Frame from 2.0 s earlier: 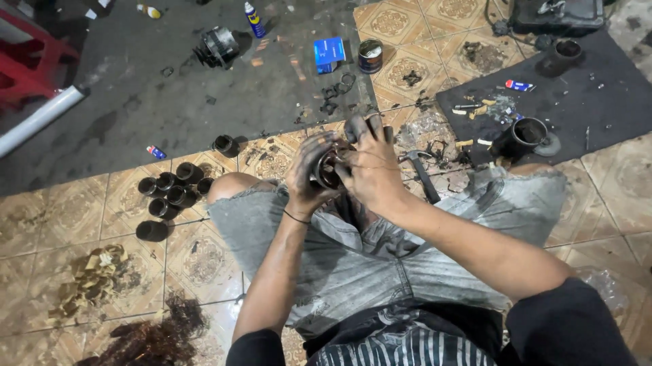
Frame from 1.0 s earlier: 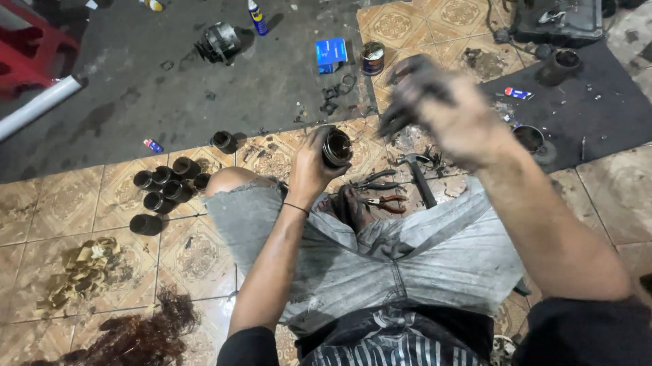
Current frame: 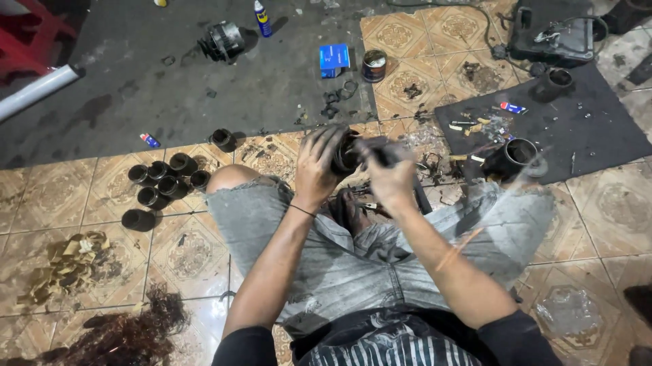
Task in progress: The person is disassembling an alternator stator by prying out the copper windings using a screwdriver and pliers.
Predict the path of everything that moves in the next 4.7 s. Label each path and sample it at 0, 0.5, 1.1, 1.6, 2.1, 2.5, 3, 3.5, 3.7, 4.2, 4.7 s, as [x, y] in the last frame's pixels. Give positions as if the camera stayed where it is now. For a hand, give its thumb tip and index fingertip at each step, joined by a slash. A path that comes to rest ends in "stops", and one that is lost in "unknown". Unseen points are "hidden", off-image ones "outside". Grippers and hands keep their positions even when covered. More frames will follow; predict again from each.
black cylindrical metal stator housing: [344, 154] [328, 151] [342, 177] [349, 169] [348, 161] [325, 145] [328, 145] [320, 146] [315, 144] [316, 150] [296, 136]
thin copper wire strand: [479, 232] hidden hidden hidden hidden hidden [331, 95] hidden hidden hidden [318, 151]
left hand: [353, 158]/[345, 128] [339, 168]/[327, 139] [351, 200]/[352, 160] [355, 194]/[358, 150] [362, 179]/[353, 137] [356, 158]/[319, 123] [328, 133]/[317, 137] [316, 125]/[310, 127] [304, 122]/[302, 129] [319, 129]/[312, 131] [281, 119]/[288, 124]
right hand: [358, 144]/[363, 144] [641, 106]/[648, 96] [368, 173]/[362, 164] [373, 170]/[375, 166] [365, 171]/[364, 172] [371, 174]/[369, 160] [337, 166]/[330, 163] [322, 168]/[330, 165] [331, 166]/[330, 166] stops

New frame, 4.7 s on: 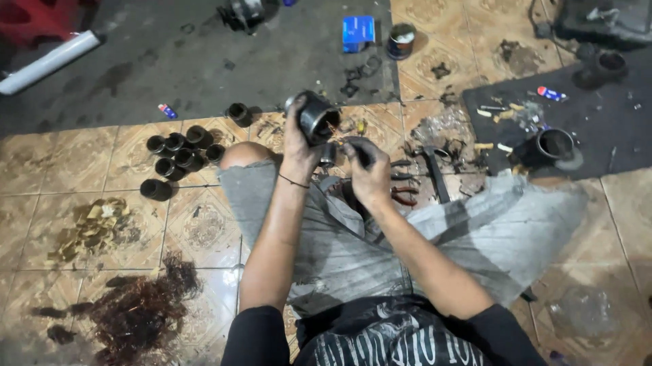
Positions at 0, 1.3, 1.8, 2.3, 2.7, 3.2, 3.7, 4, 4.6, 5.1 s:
black cylindrical metal stator housing: [315, 117] [303, 127] [261, 168] [375, 121] [408, 128] [407, 150] [415, 156] [407, 157] [408, 166] [400, 156]
thin copper wire strand: [337, 133] hidden hidden hidden hidden [407, 154] [421, 151] [437, 140] [471, 118] [503, 96]
left hand: [300, 99]/[308, 104] [313, 130]/[308, 115] [271, 155]/[234, 151] [375, 114]/[363, 106] [436, 151]/[397, 91] [434, 178]/[411, 121] [429, 179]/[419, 129] [409, 181]/[409, 112] [409, 201]/[411, 121] [404, 182]/[391, 99]
right hand: [347, 148]/[346, 147] [258, 347]/[239, 331] unknown

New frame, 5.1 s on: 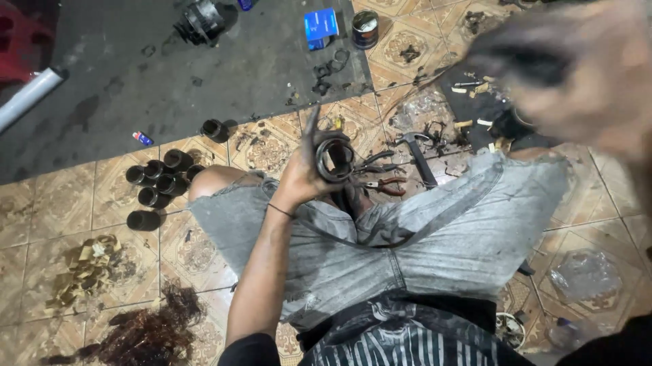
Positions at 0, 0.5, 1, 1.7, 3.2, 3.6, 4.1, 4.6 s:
black cylindrical metal stator housing: [334, 159] [324, 148] [329, 155] [334, 151] [306, 142] [301, 142] [294, 143] [298, 156]
thin copper wire strand: [413, 91] hidden hidden hidden hidden hidden hidden [369, 184]
left hand: [346, 182]/[312, 106] [334, 173]/[304, 96] [339, 183]/[307, 100] [344, 170]/[323, 102] [334, 146]/[292, 112] [324, 142]/[283, 113] [325, 147]/[270, 116] [328, 172]/[261, 126]
right hand: [492, 48]/[483, 28] [445, 107]/[465, 81] [353, 132]/[349, 135] [355, 154]/[353, 156] [322, 154]/[330, 158] [318, 155]/[322, 155] [325, 159]/[318, 148] [359, 155]/[354, 150]

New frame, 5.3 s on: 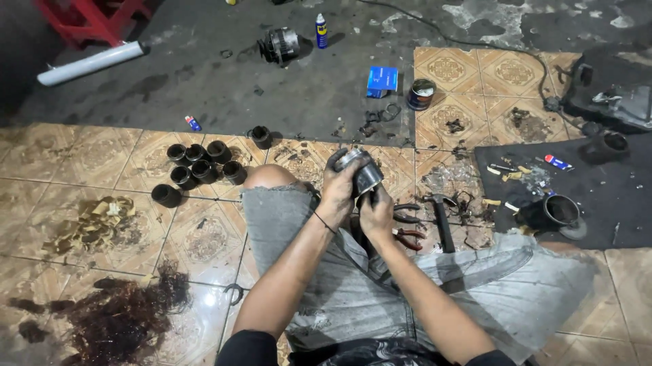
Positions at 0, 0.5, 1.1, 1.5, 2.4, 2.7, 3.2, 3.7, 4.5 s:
black cylindrical metal stator housing: [360, 172] [355, 170] [355, 166] [349, 165] [340, 158] [349, 162] [381, 180] [392, 188] [389, 192]
thin copper wire strand: hidden hidden hidden [355, 180] [367, 184] [354, 199] hidden hidden hidden
left hand: [370, 155]/[349, 150] [358, 148]/[352, 153] [354, 147]/[349, 154] [343, 145]/[344, 153] [339, 141]/[336, 142] [357, 150]/[330, 141] [400, 203]/[384, 146] [392, 214]/[391, 153] [392, 218]/[383, 151]
right hand: [364, 193]/[365, 187] [362, 194]/[361, 192] [356, 187]/[354, 185] [363, 186]/[359, 186] [381, 194]/[382, 184] [362, 201]/[362, 208] [394, 185]/[397, 167] [412, 167]/[412, 157] [406, 197]/[408, 166]

